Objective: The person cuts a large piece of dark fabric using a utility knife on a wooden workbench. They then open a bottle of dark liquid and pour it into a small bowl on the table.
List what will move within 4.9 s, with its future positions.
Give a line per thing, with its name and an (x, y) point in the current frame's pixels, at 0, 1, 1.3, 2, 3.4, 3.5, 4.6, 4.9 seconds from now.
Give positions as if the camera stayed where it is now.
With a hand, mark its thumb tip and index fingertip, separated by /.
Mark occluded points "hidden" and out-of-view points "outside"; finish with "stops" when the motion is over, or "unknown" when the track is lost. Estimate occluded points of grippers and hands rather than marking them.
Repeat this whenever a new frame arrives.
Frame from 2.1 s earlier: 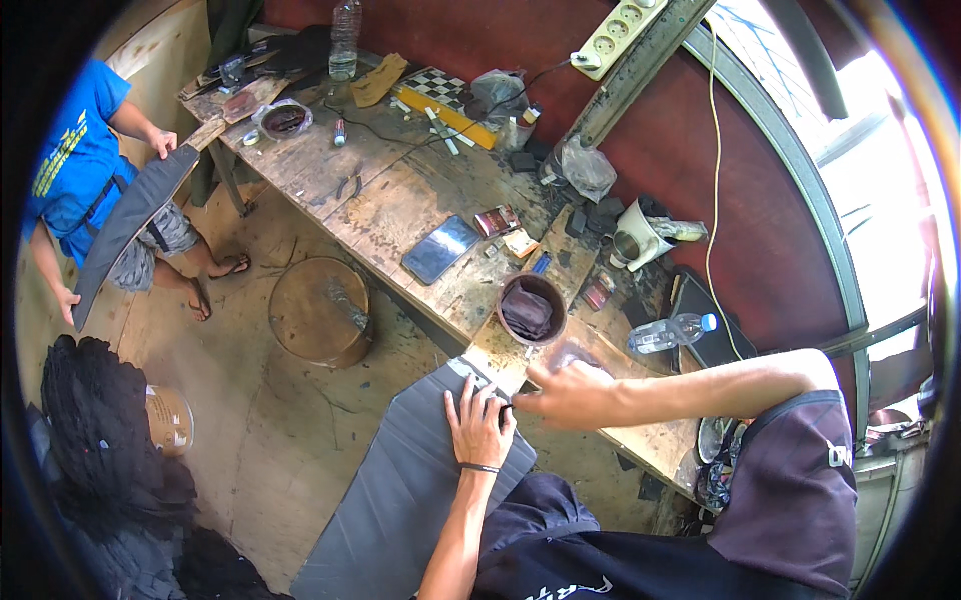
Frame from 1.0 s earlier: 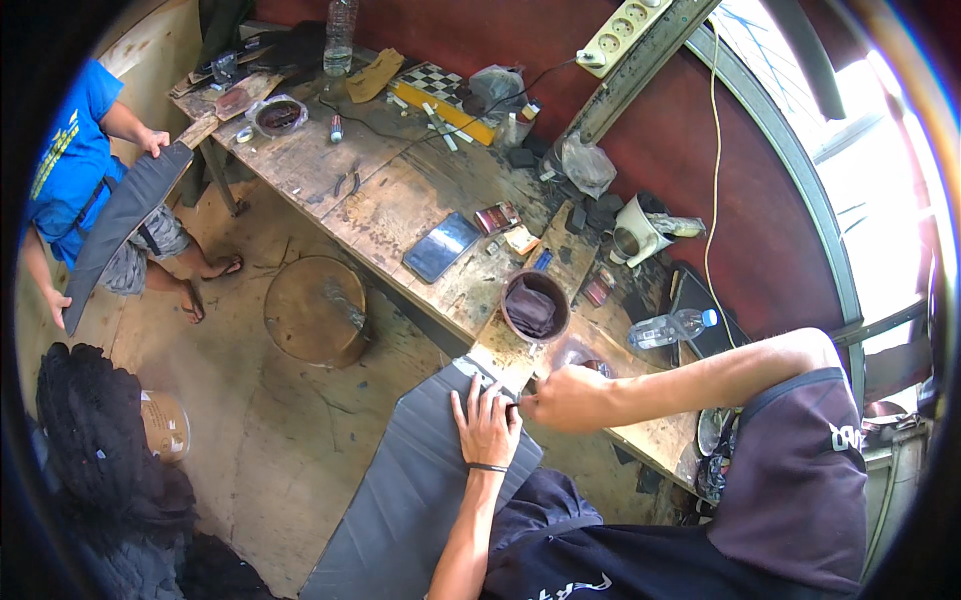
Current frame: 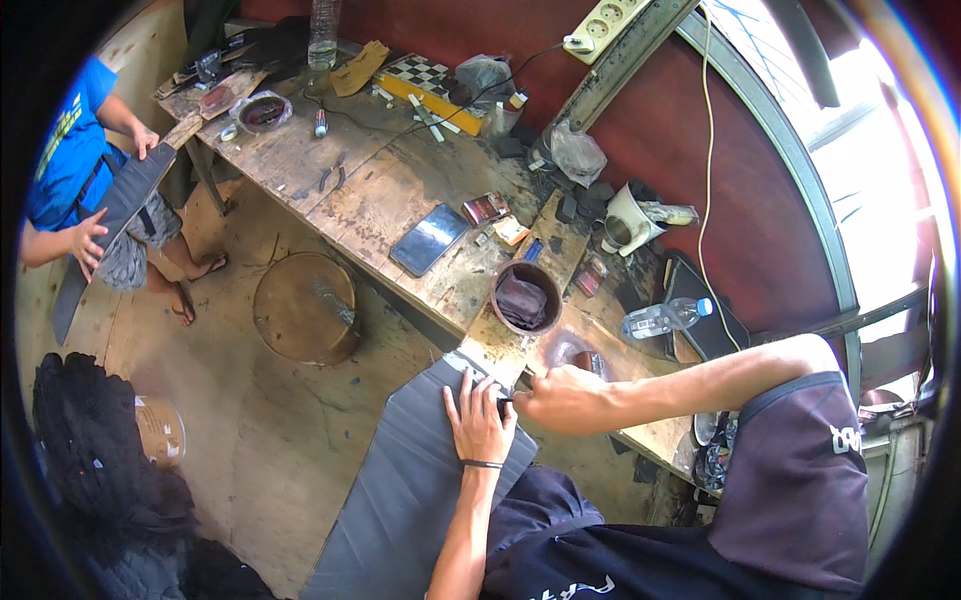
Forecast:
orange-handled hand tool: (518, 397) (521, 397) (515, 400) (608, 318) (532, 379) (528, 385) (478, 347) (493, 350)
left hand: (506, 403)/(495, 384) (508, 404)/(492, 378) (507, 404)/(491, 377) (500, 405)/(487, 382) (479, 408)/(466, 389) (478, 404)/(464, 385) (467, 375)/(459, 364) (466, 372)/(461, 364)
right hand: (539, 409)/(536, 400) (532, 406)/(530, 400) (541, 416)/(532, 401) (596, 328)/(604, 317) (548, 384)/(548, 380) (532, 390)/(533, 387) (465, 366)/(476, 357) (513, 364)/(505, 344)

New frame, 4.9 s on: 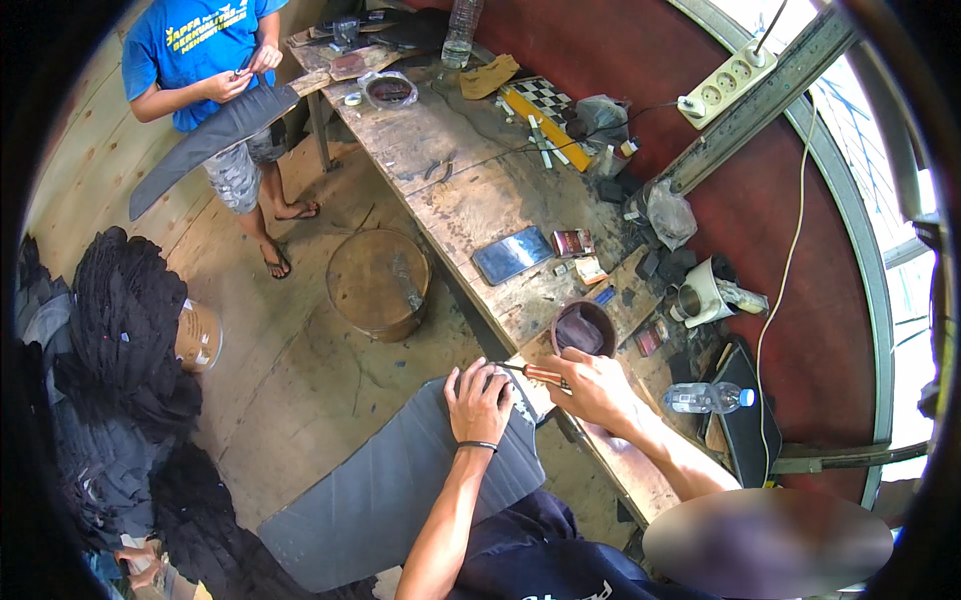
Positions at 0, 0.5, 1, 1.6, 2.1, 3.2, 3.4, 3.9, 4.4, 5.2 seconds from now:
orange-handled hand tool: (538, 374) (538, 378) (527, 376) (518, 374) (514, 372) (515, 372) (513, 372) (516, 379) (518, 374) (531, 377)
right hand: (551, 392)/(550, 371) (562, 388)/(554, 376) (548, 382)/(538, 371) (538, 380)/(528, 365) (545, 390)/(535, 376) (536, 383)/(536, 374) (524, 379)/(521, 368) (531, 375)/(533, 364) (541, 388)/(540, 372) (526, 379)/(556, 373)

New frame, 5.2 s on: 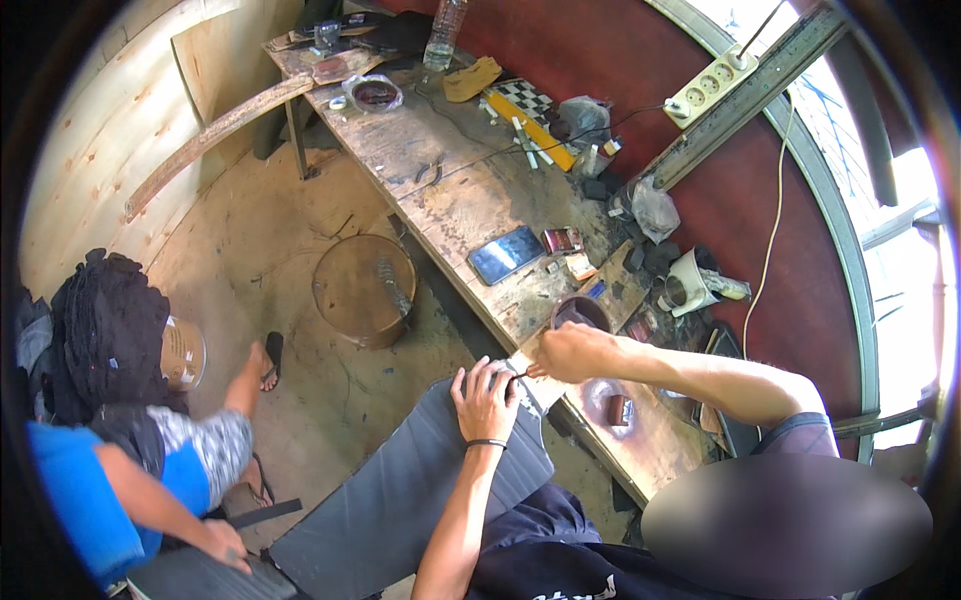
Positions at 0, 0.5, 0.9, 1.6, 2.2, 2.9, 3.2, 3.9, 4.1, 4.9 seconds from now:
right hand: (531, 375)/(558, 367) (533, 384)/(550, 382) (540, 383)/(546, 381) (534, 389)/(536, 375) (532, 394)/(534, 374) (551, 390)/(553, 381) (540, 385)/(543, 375) (550, 393)/(540, 376) (551, 391)/(540, 378) (532, 380)/(532, 372)

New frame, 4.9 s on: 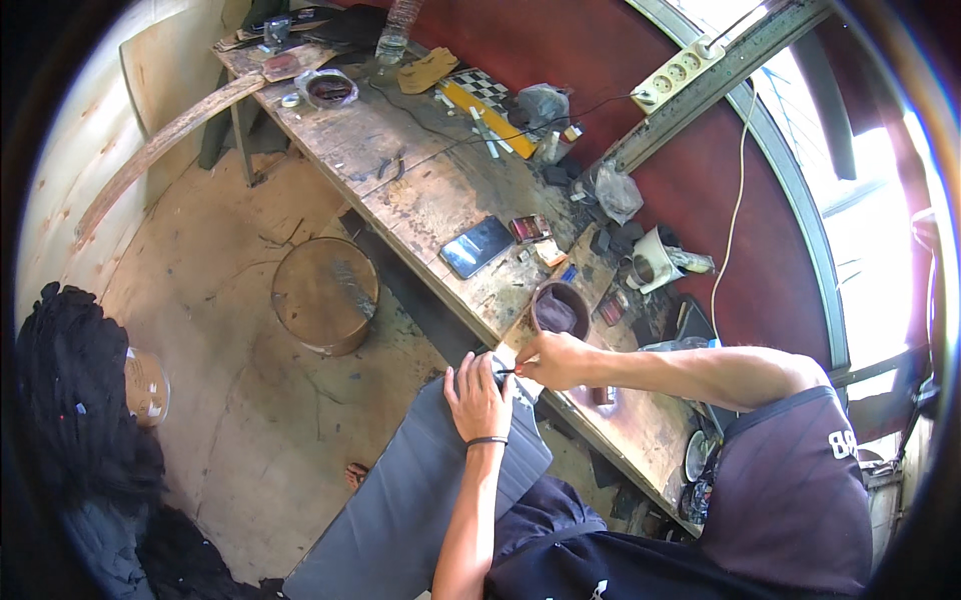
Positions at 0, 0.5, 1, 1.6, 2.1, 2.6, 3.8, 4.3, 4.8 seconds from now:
orange-handled hand tool: (526, 364) (517, 370) (616, 334) (598, 319) (570, 273) (484, 260) (343, 563) (334, 560) (326, 557)
left hand: (509, 375)/(487, 355) (502, 377)/(482, 350) (486, 415)/(471, 388) (318, 577)/(282, 591) (284, 594)/outside (288, 595)/outside (333, 581)/(335, 572) (332, 581)/(327, 568) (351, 571)/(335, 571)
right hand: (521, 371)/(517, 362) (526, 374)/(532, 378) (612, 346)/(617, 335) (593, 326)/(597, 326) (565, 278)/(566, 276) (496, 270)/(487, 260) (352, 579)/(358, 563) (347, 576)/(342, 559) (336, 574)/(341, 554)

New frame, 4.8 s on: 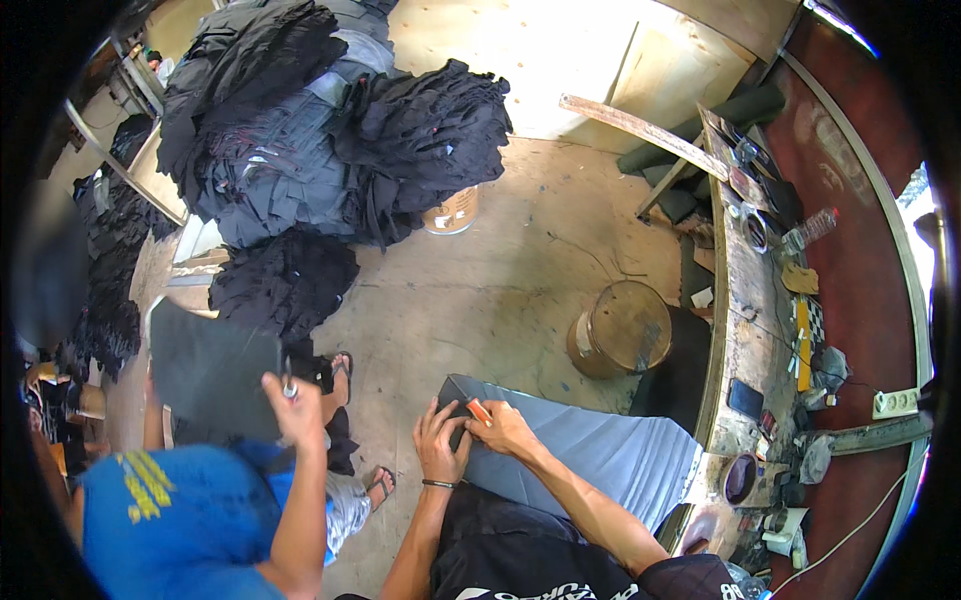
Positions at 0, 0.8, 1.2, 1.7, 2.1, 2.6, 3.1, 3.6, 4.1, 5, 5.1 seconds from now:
orange-handled hand tool: (476, 408) (498, 422) (483, 424) (467, 424) hidden hidden hidden hidden hidden (466, 431) (468, 432)
right hand: (466, 421)/(479, 421) (512, 430)/(511, 419) (503, 432)/(498, 422) (482, 437)/(478, 424) (474, 435)/(463, 413) (473, 430)/(464, 410) (472, 432)/(465, 412) (480, 433)/(483, 417) (481, 441)/(488, 426) (456, 446)/(480, 430) (456, 446)/(480, 429)

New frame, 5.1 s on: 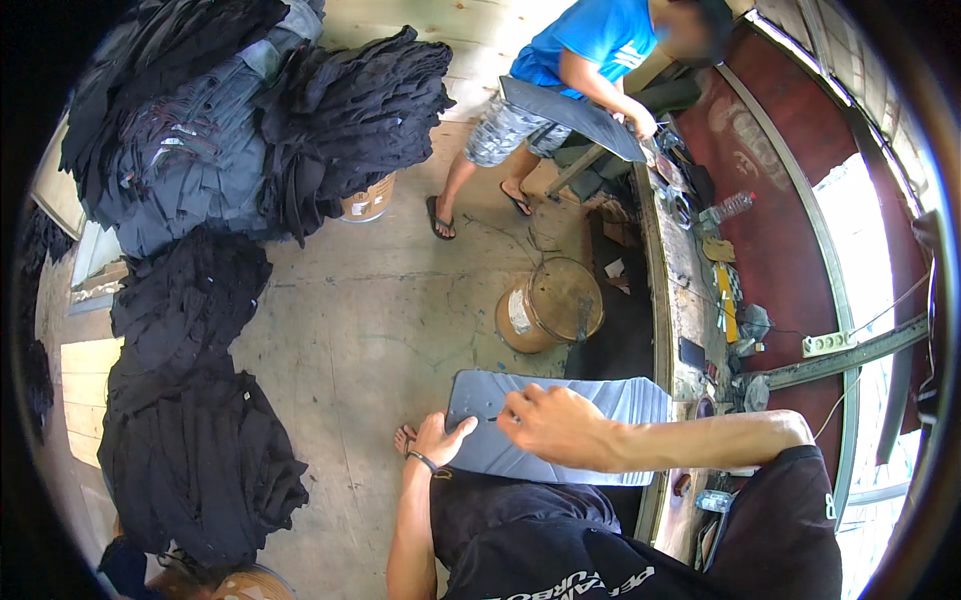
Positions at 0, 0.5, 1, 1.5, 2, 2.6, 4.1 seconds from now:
right hand: (501, 436)/(514, 413) (516, 430)/(515, 409) (520, 420)/(523, 404) (507, 419)/(517, 398) (516, 413)/(524, 395) (516, 418)/(517, 399) (525, 432)/(519, 417)

